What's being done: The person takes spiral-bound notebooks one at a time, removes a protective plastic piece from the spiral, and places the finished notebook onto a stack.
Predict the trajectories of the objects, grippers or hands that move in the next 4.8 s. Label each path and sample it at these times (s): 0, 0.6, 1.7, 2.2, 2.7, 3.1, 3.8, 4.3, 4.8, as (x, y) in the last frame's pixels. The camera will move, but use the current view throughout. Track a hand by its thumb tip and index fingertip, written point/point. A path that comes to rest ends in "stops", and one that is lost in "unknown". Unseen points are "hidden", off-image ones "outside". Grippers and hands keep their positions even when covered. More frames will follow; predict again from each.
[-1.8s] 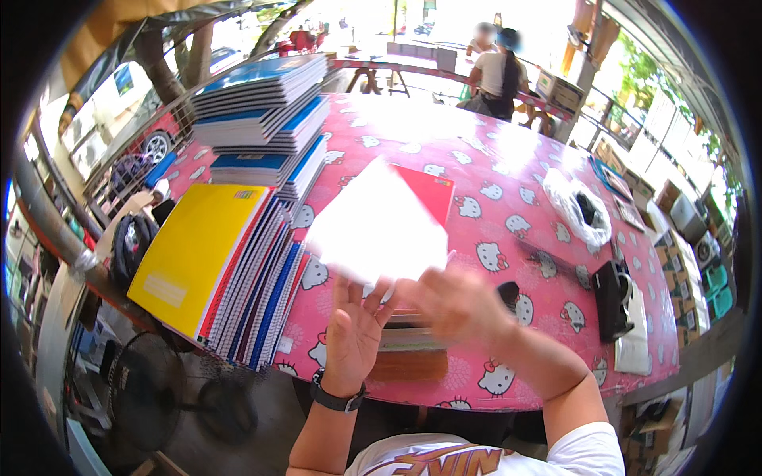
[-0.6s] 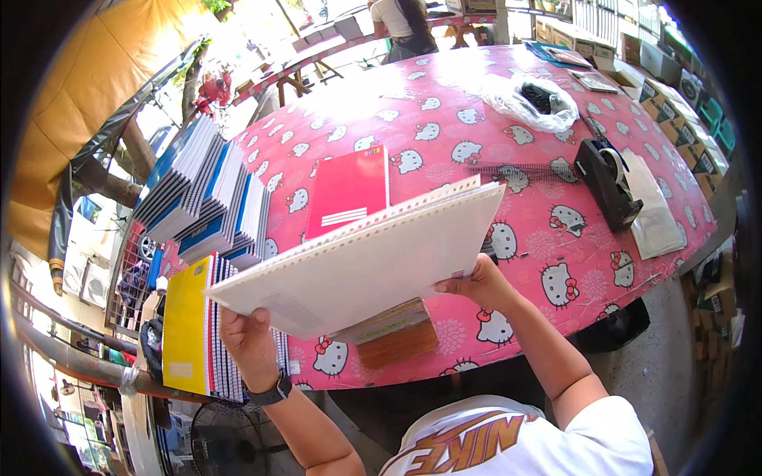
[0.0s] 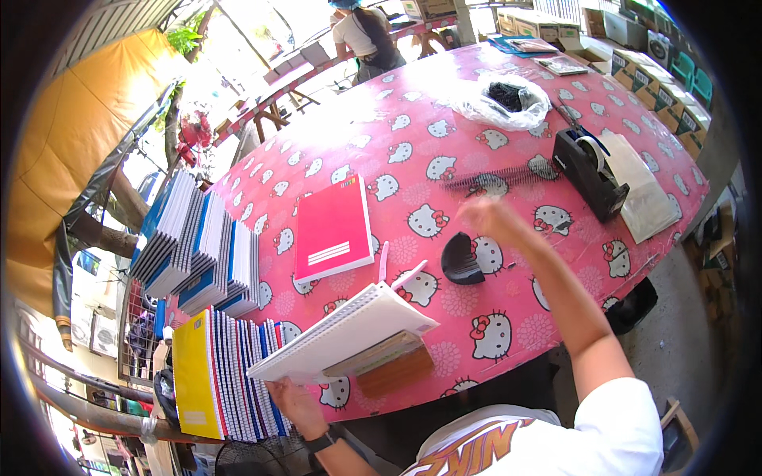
cream-covered notebook: (345, 333) (347, 334) (331, 341) (327, 344) (312, 344) (312, 347) (306, 353) (341, 338) (338, 343)
black spiral coil: hidden (470, 157) (491, 306) (484, 323) (484, 323) (484, 323) (474, 318) (455, 313) (416, 312)
curved black rubber piece: (461, 259) (461, 259) (461, 259) (460, 257) (460, 255) (455, 247) (428, 284) (418, 274) (383, 287)
left hand: (274, 377)/(264, 360) (255, 346)/(244, 335) (424, 319)/(404, 297) (416, 342)/(413, 326) (418, 334)/(412, 330) (418, 329)/(412, 321) (387, 334)/(363, 329) (369, 330)/(340, 322) (349, 328)/(311, 312)
right hand: (470, 224)/(463, 217) (487, 177)/(473, 146) (444, 319)/(424, 311) (444, 285)/(431, 255) (481, 265)/(467, 250) (439, 262)/(462, 236) (415, 289)/(414, 293) (395, 292)/(390, 291) (361, 301)/(363, 299)

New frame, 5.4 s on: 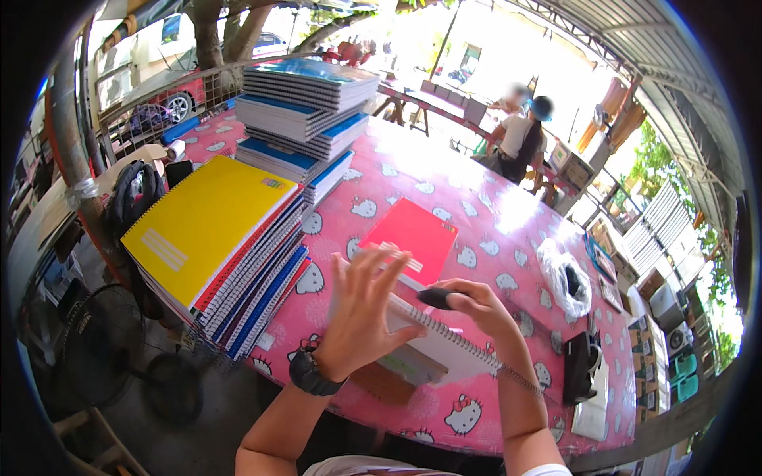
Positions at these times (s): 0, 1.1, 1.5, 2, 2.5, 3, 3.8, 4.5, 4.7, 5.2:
cream-covered notebook: (414, 336) (403, 331) (406, 328) (416, 337) (445, 356) (436, 356) (363, 167) (204, 223) (215, 222) (215, 222)
black spiral coil: (462, 343) (431, 324) (423, 318) (435, 325) hidden hidden (560, 200) (235, 252) (249, 243) (249, 243)
curved black rubber piece: (438, 297) (396, 275) (381, 269) (493, 329) stops
left hand: (419, 322)/(405, 254) (362, 284)/(342, 250) (357, 281)/(344, 252) (371, 283)/(374, 260) (535, 387)/(541, 374) (517, 401)/(520, 389) (224, 315)/(223, 295) (115, 225)/(128, 219) (110, 263)/(115, 249) (226, 388)/(223, 384)
right hand: (455, 298)/(434, 299) (410, 273)/(400, 275) (400, 266)/(382, 261) (480, 330)/(490, 320) (539, 386)/(548, 364) (516, 413)/(524, 386) (578, 140)/(564, 120) (289, 176)/(289, 177) (343, 215)/(347, 209) (388, 274)/(394, 258)

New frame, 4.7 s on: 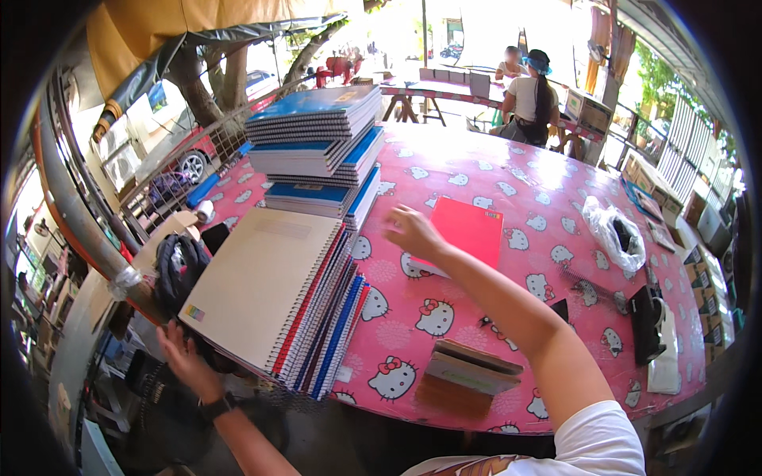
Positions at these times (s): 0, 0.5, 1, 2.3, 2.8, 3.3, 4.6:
red-covered notebook: (464, 234) (457, 237) (456, 238) (567, 329) (552, 337) (515, 343) (558, 348)
left hand: (171, 341)/(172, 326) (311, 423)/(307, 419) (377, 415)/(355, 407) (418, 373)/(381, 319) (451, 319)/(421, 269) (402, 320)/(386, 289) (538, 364)/(536, 347)
right hand: (386, 234)/(389, 226) (445, 277)/(447, 260) (446, 272)/(447, 261) (561, 348)/(584, 297) (533, 379)/(538, 371) (532, 385)/(528, 372) (562, 371)/(561, 353)

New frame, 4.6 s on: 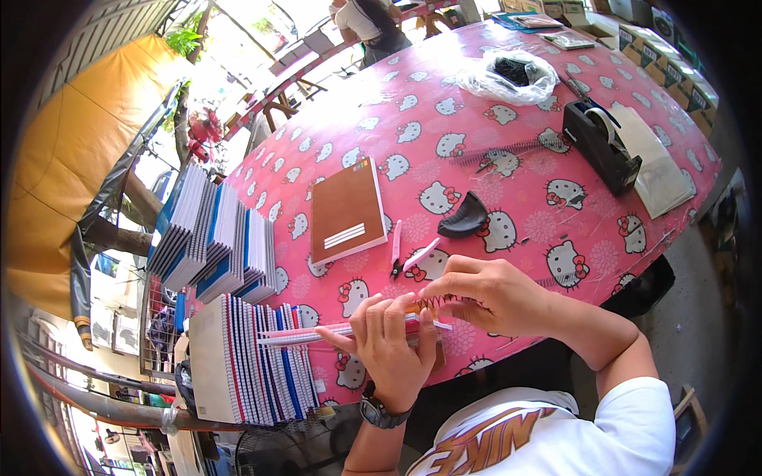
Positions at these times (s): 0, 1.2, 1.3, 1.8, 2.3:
red-covered notebook: (345, 332) (333, 342) (334, 342) (343, 342) (352, 331)
black spiral coil: (506, 292) (497, 279) (495, 286) (493, 315) (493, 315)
curved black rubber piece: (464, 217) (464, 217) (464, 217) (462, 223) (553, 330)
left hand: (426, 311)/(408, 297) (408, 333)/(402, 333) (408, 333)/(401, 333) (431, 342)/(421, 331) (415, 325)/(401, 305)
right hand: (444, 313)/(428, 296) (445, 325)/(411, 323) (444, 325)/(403, 318) (451, 241)/(447, 201) (616, 320)/(536, 357)

